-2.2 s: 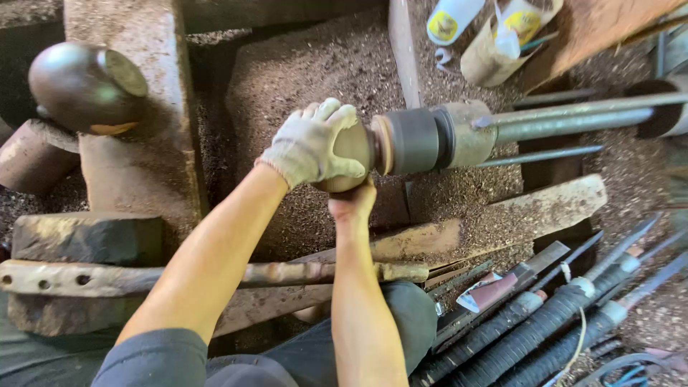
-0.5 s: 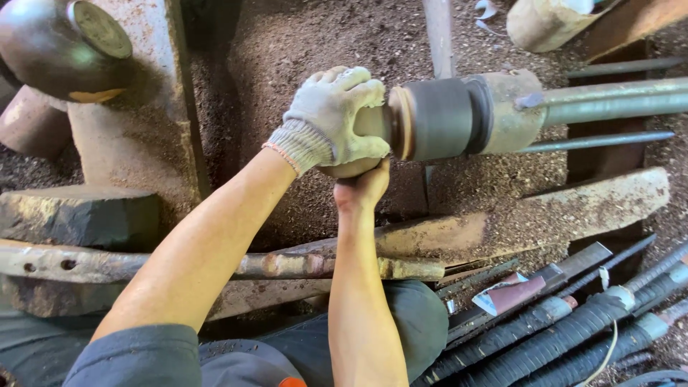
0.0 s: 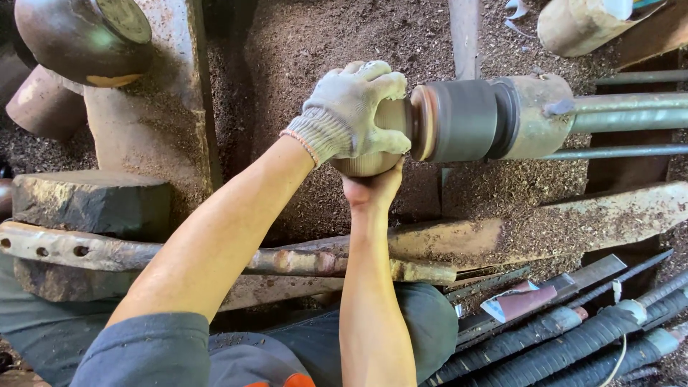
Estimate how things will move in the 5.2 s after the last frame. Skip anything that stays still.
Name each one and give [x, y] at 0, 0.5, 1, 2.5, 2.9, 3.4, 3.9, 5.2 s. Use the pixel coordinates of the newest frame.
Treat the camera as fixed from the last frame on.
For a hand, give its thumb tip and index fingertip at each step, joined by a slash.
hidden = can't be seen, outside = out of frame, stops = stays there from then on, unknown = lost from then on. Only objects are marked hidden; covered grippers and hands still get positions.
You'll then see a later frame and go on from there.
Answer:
round wooden vase with a small narrow neck: [372, 133] [372, 143] [339, 109] [358, 117] [358, 115] [293, 83] [293, 83] [345, 98]
left hand: [403, 145]/[396, 91] [411, 129]/[372, 86] [282, 119]/[277, 92] [273, 229]/[280, 231] [271, 234]/[280, 234] [286, 273]/[296, 260] [292, 299]/[315, 272] [263, 265]/[313, 221]
right hand: [401, 152]/[379, 129] [406, 157]/[382, 134] [361, 153]/[403, 119] [357, 80]/[377, 79] [371, 75]/[381, 77] [276, 160]/[272, 142] [303, 212]/[304, 204] [345, 150]/[333, 108]

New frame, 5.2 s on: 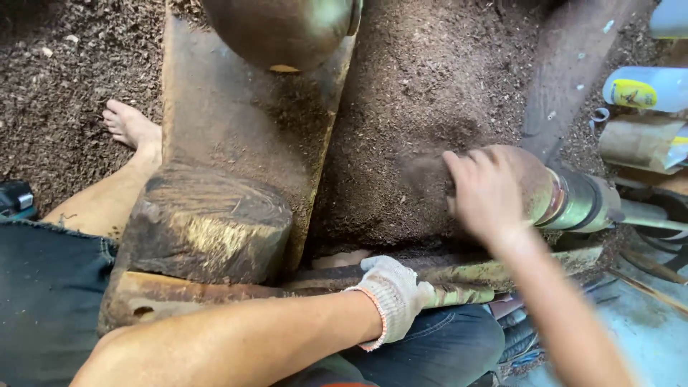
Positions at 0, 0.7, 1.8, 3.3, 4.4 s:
round wooden vase with a small narrow neck: [516, 187] [497, 196] [499, 184] [532, 177] [507, 181]
left hand: [399, 320]/[463, 292] [397, 323]/[461, 293] [397, 312]/[408, 283] [482, 253]/[489, 184] [480, 217]/[483, 173]
right hand: [450, 199]/[451, 151] [462, 200]/[462, 161] [518, 156]/[515, 142] unknown

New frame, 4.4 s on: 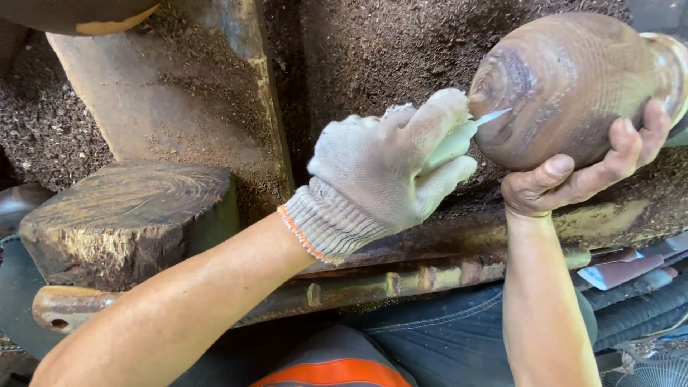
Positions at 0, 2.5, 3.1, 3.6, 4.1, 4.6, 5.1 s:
round wooden vase with a small narrow neck: [564, 92] hidden hidden [547, 97] [554, 95] [570, 90] [576, 97]
small white glue bottle with a thin nozzle: [449, 145] [448, 153] [444, 137] [404, 113] [262, 98] [424, 126] [456, 127]
left hand: [473, 169]/[462, 97] [463, 174]/[445, 119] [461, 165]/[445, 110] [433, 131]/[405, 81] [301, 134]/[241, 21] [446, 153]/[421, 109] [471, 157]/[449, 104]

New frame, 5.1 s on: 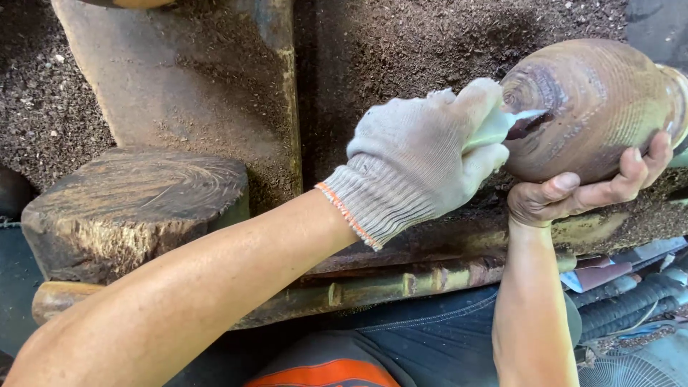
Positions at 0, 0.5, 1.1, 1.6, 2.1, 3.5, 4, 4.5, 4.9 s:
round wooden vase with a small narrow neck: [581, 112] [582, 108] [569, 105] [567, 101] [564, 96] [475, 159] [387, 101] [450, 96] [442, 98]
small white glue bottle with a thin nozzle: [489, 129] [472, 137] [455, 144] [454, 126] [433, 125] [304, 85] [323, 116] [319, 123] [322, 117]
left hand: [502, 157]/[484, 108] [488, 162]/[476, 113] [470, 164]/[452, 121] [472, 147]/[447, 106] [452, 156]/[429, 111] [319, 108]/outside [333, 138]/[308, 39] [334, 147]/[311, 63] [335, 142]/[311, 51]
right hand: [569, 170]/[630, 152] [586, 160]/[647, 135] [626, 63]/[630, 37] unknown

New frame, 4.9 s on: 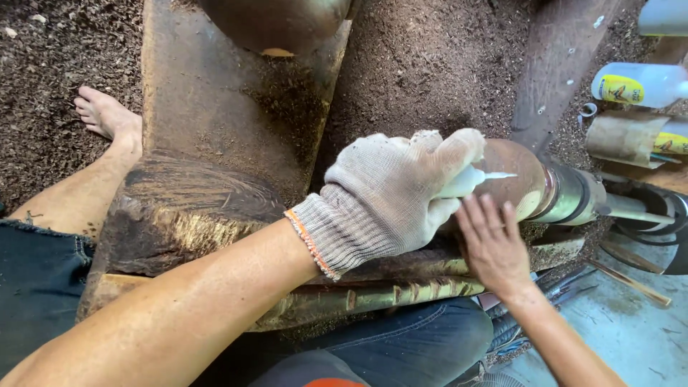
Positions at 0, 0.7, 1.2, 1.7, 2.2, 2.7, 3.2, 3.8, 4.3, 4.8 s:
round wooden vase with a small narrow neck: [505, 181] [519, 193] [573, 211] [586, 213] [539, 207] [574, 207] [550, 206] [570, 191] [580, 191] [566, 193]
small white glue bottle with a thin nozzle: [458, 182] [445, 181] [462, 213] [467, 202] [469, 195] [462, 201] [474, 193] [469, 201] [472, 200] [478, 200]
left hand: [458, 197]/[467, 147] [454, 203]/[459, 155] [466, 227]/[471, 191] [472, 212]/[469, 180] [475, 207]/[472, 179] [471, 213]/[466, 187] [481, 209]/[481, 176] [477, 213]/[475, 184] [477, 214]/[485, 178] [483, 214]/[491, 178]
right hand: [462, 233]/[464, 200] [459, 253]/[470, 225] [536, 183]/[543, 169] [539, 184]/[545, 167] [510, 158]/[508, 148] [524, 208]/[541, 185] [530, 166]/[531, 152] [534, 174]/[535, 160] [537, 188]/[541, 168] [539, 185]/[538, 168]

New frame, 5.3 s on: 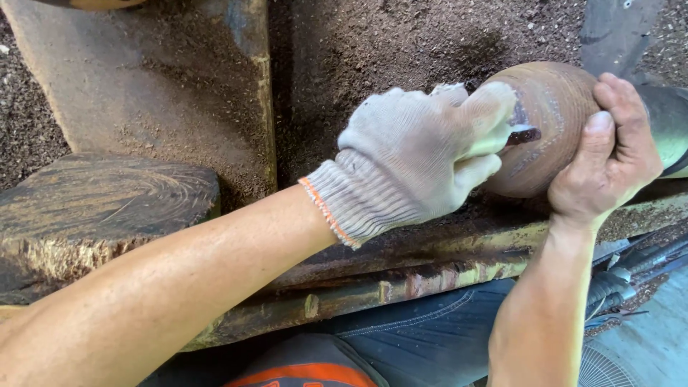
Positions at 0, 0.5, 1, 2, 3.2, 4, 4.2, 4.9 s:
round wooden vase with a small narrow neck: [540, 129] [538, 125] [436, 122] [459, 175] [453, 146] [486, 137] [461, 135] [542, 109]
small white glue bottle with a thin nozzle: [486, 140] [443, 148] [284, 63] [275, 87] [256, 103] [288, 112] [302, 123] [445, 161]
left hand: [489, 164]/[494, 105] [452, 169]/[444, 126] [314, 126]/outside [284, 127]/outside [284, 141]/[249, 8] [311, 143]/[299, 41] [321, 152]/[319, 65] [457, 190]/[467, 125]
right hand: [601, 113]/[599, 88] [633, 49]/[618, 39] [338, 179]/[332, 166] [471, 171]/[486, 121] [456, 198]/[452, 166] [554, 75]/[557, 59] [539, 152]/[580, 114] [574, 107]/[585, 83]

